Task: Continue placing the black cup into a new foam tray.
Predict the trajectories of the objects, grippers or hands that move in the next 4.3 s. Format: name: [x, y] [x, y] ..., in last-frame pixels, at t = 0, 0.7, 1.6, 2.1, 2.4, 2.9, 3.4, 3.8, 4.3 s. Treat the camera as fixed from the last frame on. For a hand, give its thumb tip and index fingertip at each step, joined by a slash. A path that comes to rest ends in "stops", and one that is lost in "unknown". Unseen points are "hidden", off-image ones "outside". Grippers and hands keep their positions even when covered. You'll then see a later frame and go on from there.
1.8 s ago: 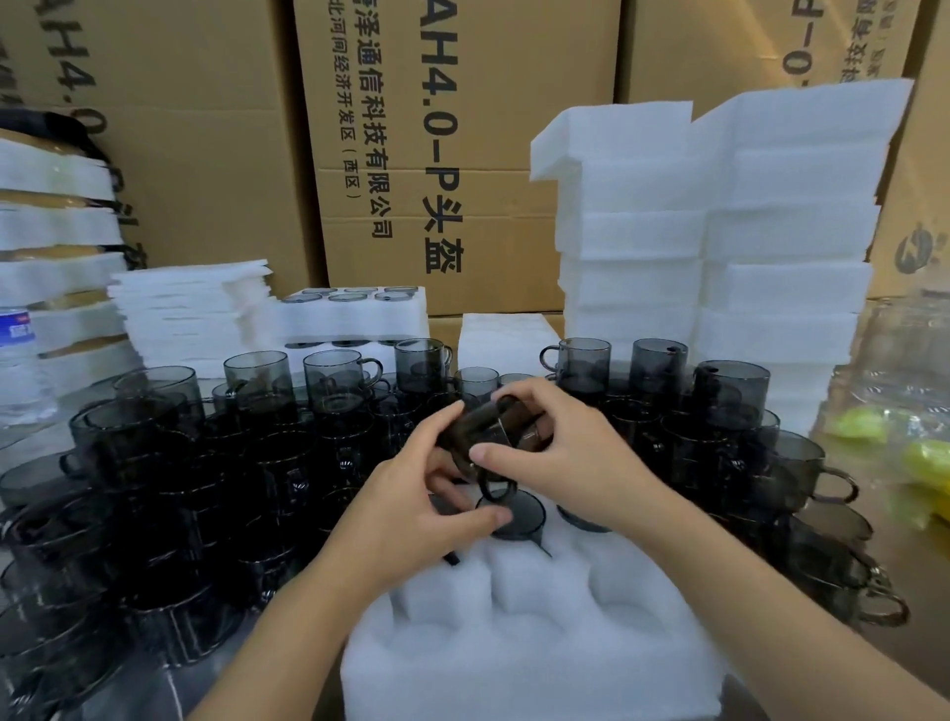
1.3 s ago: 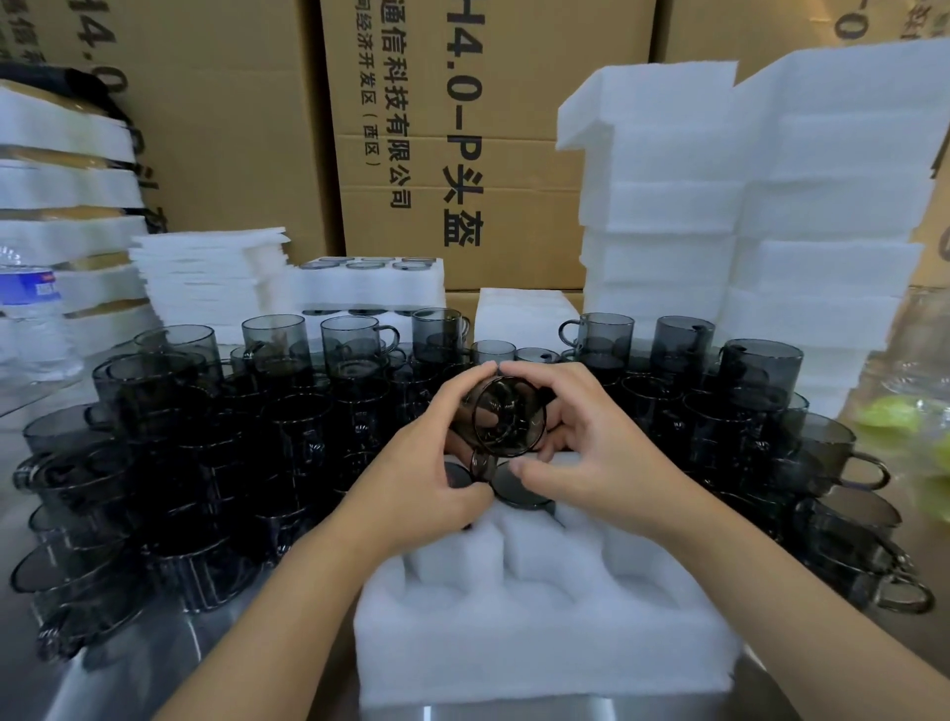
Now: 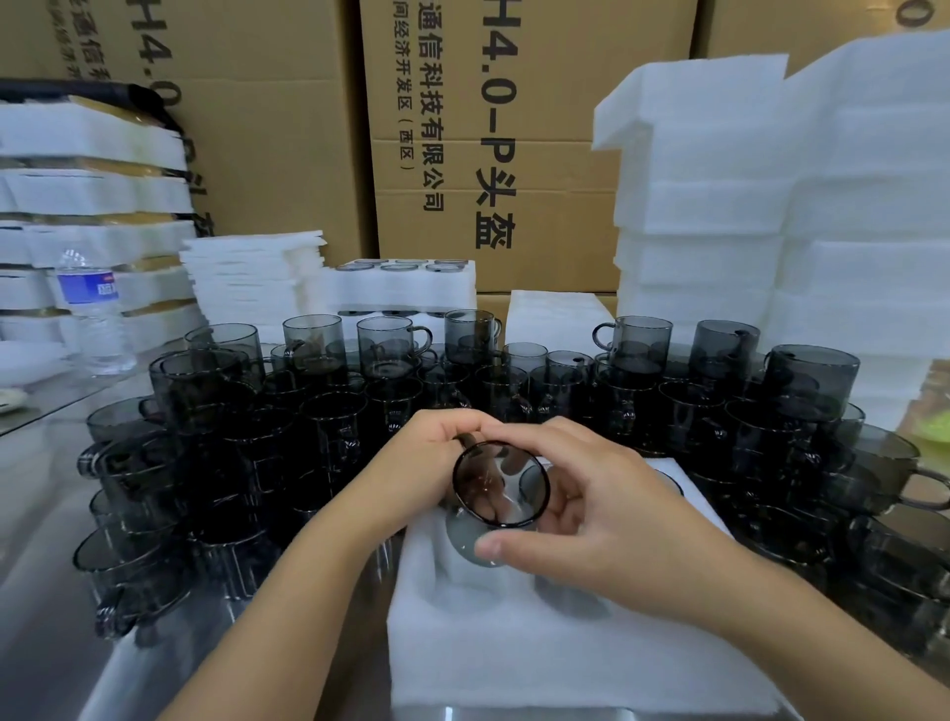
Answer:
smoky black glass cup: [497, 498] [470, 546] [464, 558] [456, 553] [457, 564] [454, 569] [453, 570] [434, 579] [434, 579]
left hand: [492, 459]/[521, 455] [443, 495]/[493, 490] [466, 503]/[502, 484] [420, 456]/[463, 449] [433, 509]/[463, 484] [451, 530]/[475, 512] [452, 525]/[481, 518] outside outside
right hand: [470, 559]/[461, 427] [439, 617]/[428, 481] [434, 617]/[407, 493] [444, 636]/[429, 530] [444, 645]/[400, 527] [439, 651]/[408, 528] [430, 638]/[413, 559] [429, 639]/[426, 547] [428, 639]/[424, 544]

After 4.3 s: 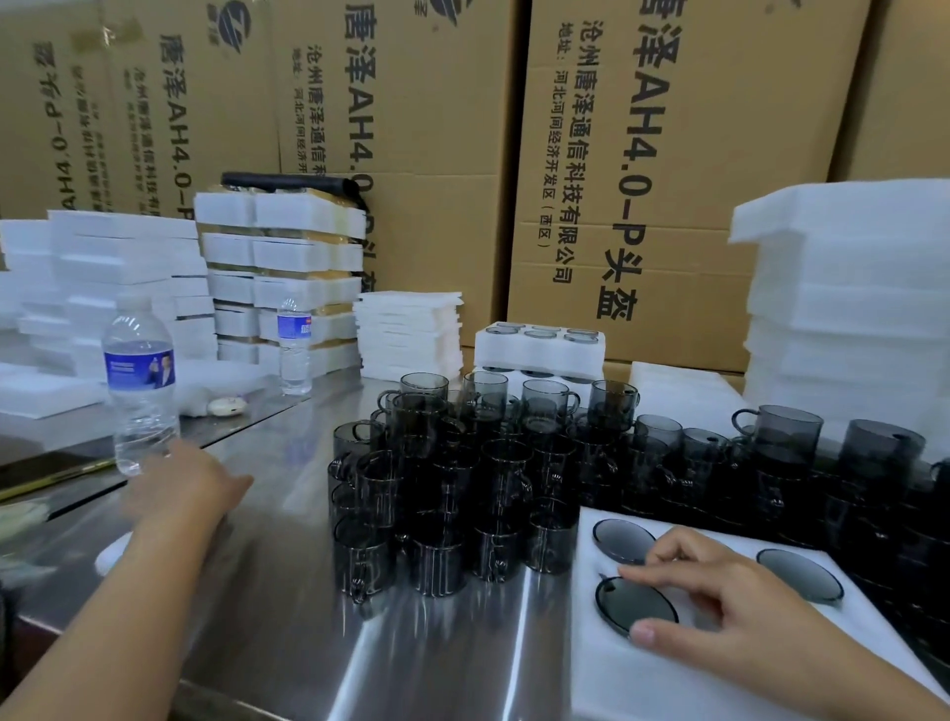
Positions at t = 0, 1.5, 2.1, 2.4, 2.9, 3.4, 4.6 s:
smoky black glass cup: [416, 421] [416, 421] [416, 421] [416, 421] [419, 418] [483, 406] [727, 499]
white handheld controller: [126, 547] [252, 547] [235, 521] [221, 474] [279, 488] stops
left hand: [245, 480]/[170, 459] [305, 504]/[282, 531] [270, 516]/[231, 504] [241, 500]/[219, 499] [459, 409]/[430, 391] [520, 420]/[496, 412] [704, 545]/[703, 462]
right hand: [649, 647]/[605, 581] [665, 632]/[605, 581] [639, 632]/[601, 575] [642, 634]/[602, 572] [639, 636]/[605, 571] [672, 576]/[630, 551] [738, 523]/[741, 467]

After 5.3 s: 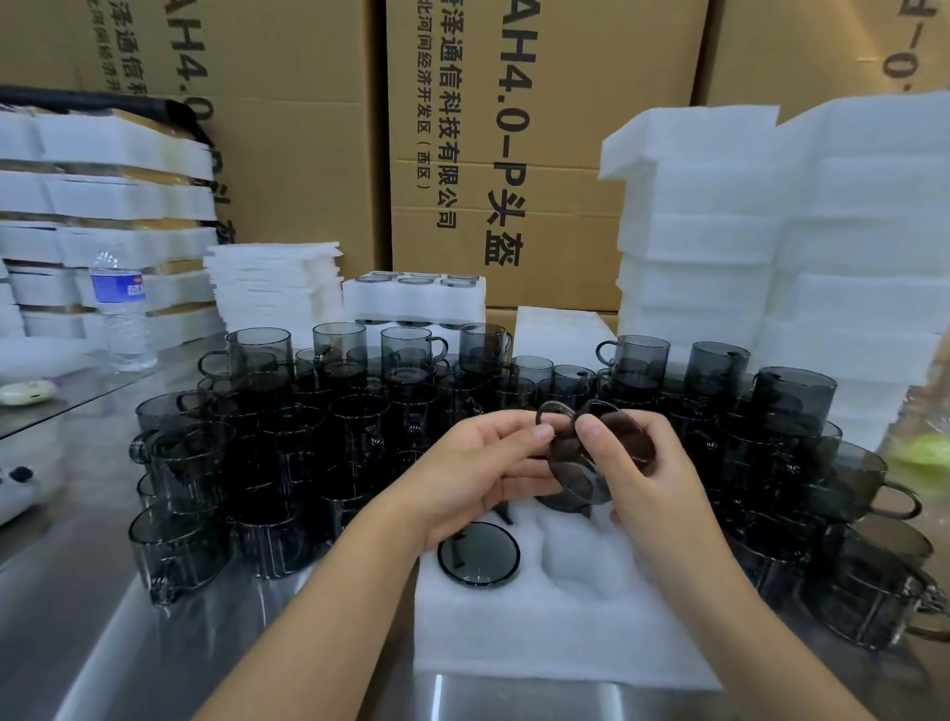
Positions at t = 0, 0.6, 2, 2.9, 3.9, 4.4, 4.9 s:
smoky black glass cup: [597, 453] [580, 513] [570, 562] [579, 560] stops
smoky black glass cup: [407, 354] [407, 354] [407, 354] [407, 354] [469, 312] [576, 418] [585, 439]
left hand: [553, 422]/[575, 425] [550, 458]/[572, 424] [529, 483]/[560, 467] [530, 469]/[557, 460] [528, 464]/[555, 462] [547, 421]/[541, 390] [563, 451]/[564, 403]
right hand: [586, 415]/[593, 414] [572, 471]/[569, 473] [527, 526]/[560, 542] [505, 390]/[528, 420] [461, 330]/[470, 338] [575, 465]/[576, 460] [573, 496]/[584, 385]

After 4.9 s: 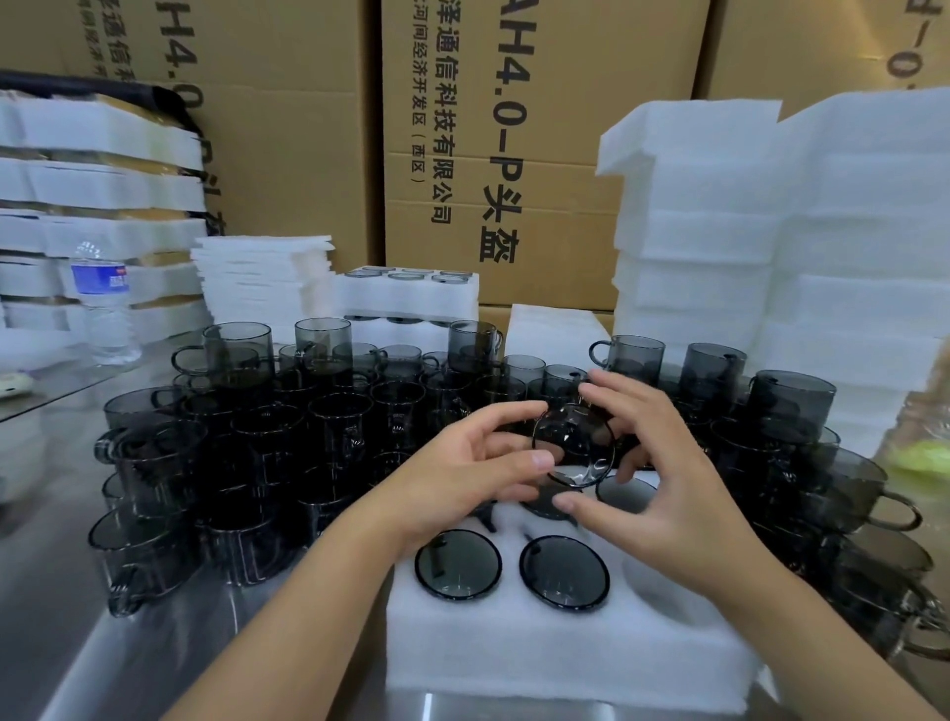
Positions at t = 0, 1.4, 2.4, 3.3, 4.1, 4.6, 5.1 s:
smoky black glass cup: [573, 444] [652, 441] [677, 558] [670, 591] stops
left hand: [550, 456]/[553, 405] [551, 457]/[555, 396] [548, 457]/[564, 421] [549, 457]/[565, 428] [596, 552]/[600, 456] [595, 551]/[586, 447] [591, 541]/[596, 458]
right hand: [559, 504]/[573, 388] [652, 477]/[623, 374] [673, 622]/[617, 527] [584, 533]/[632, 537] [577, 521]/[546, 467] [576, 542]/[550, 472] [564, 532]/[544, 467]

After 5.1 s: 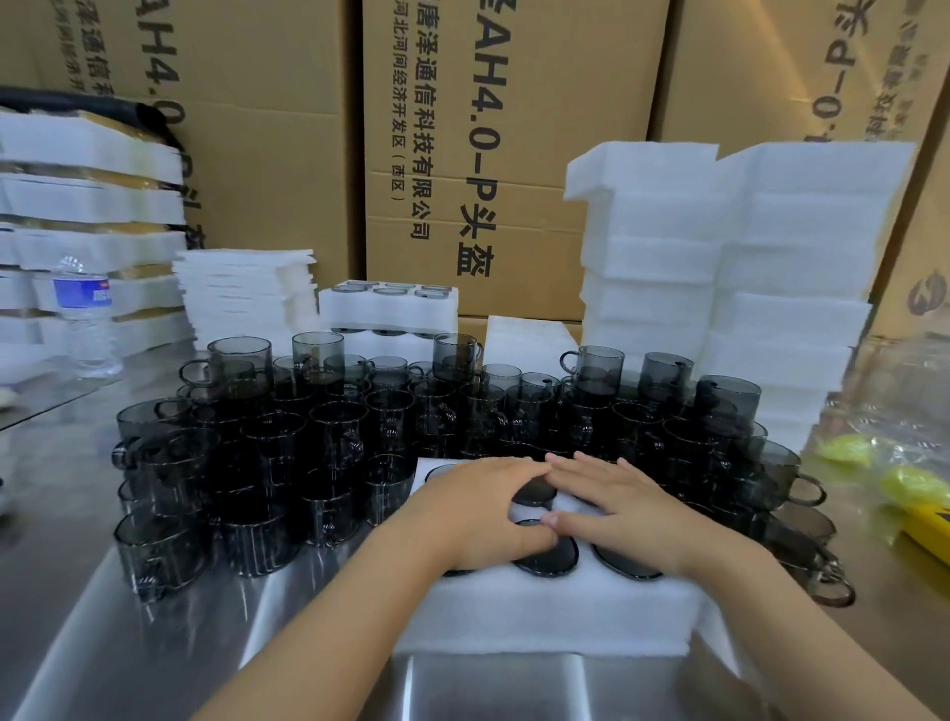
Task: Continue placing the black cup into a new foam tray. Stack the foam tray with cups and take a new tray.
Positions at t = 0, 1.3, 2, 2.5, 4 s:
smoky black glass cup: [457, 569] [372, 195] [347, 235] [346, 250] hidden
smoky black glass cup: [546, 553] [445, 211] [392, 240] [388, 253] hidden
smoky black glass cup: [626, 562] [516, 223] [434, 245] [430, 255] hidden
white foam tray with cups: [549, 572] [437, 228] [388, 250] [382, 268] [382, 268]
empty white foam tray: [530, 340] [530, 340] [530, 340] [530, 340] [532, 371]
left hand: [562, 522]/[566, 453] [360, 242]/[351, 195] [333, 253]/[325, 229] [318, 268]/[322, 239] [364, 261]/[424, 286]
right hand: [540, 515]/[521, 462] [509, 264]/[521, 238] [432, 263]/[438, 251] [488, 315]/[492, 298] [703, 450]/[651, 417]

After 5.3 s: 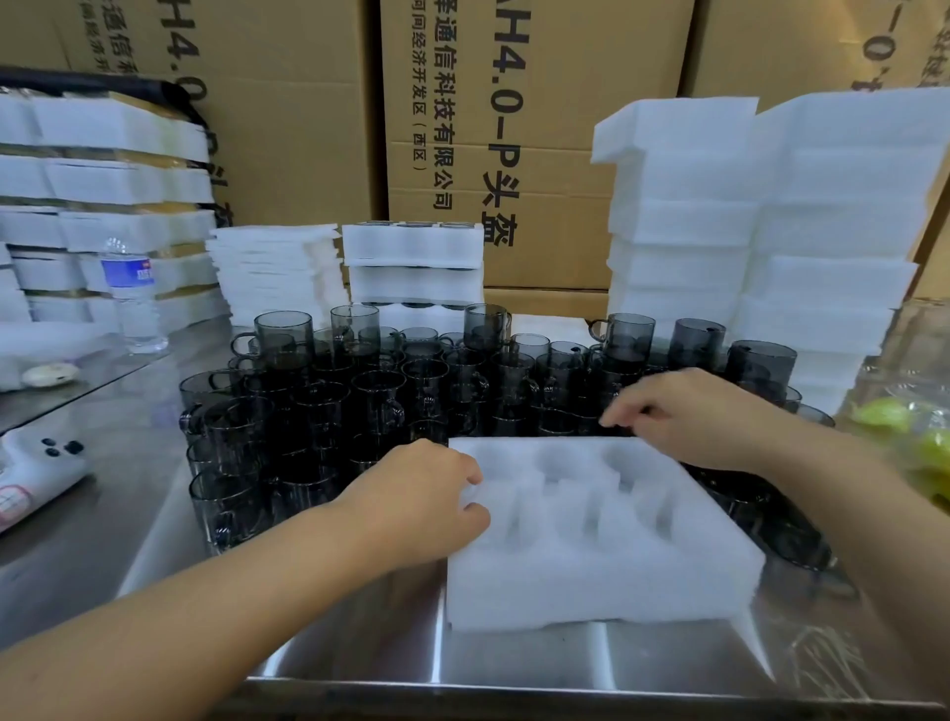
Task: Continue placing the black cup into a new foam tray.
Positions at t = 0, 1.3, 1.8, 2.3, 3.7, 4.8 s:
smoky black glass cup: [561, 422] [557, 410] [537, 397] [543, 398] [498, 411] [492, 449]
left hand: [483, 489]/[492, 454] [469, 491]/[445, 518] [488, 446]/[483, 431] [521, 351]/[556, 388] [488, 366]/[493, 380] [493, 438]/[516, 412]
right hand: [636, 411]/[596, 432] [533, 402]/[549, 413] [520, 389]/[534, 399] [541, 380]/[553, 391] [531, 406]/[503, 360] [488, 451]/[492, 436]

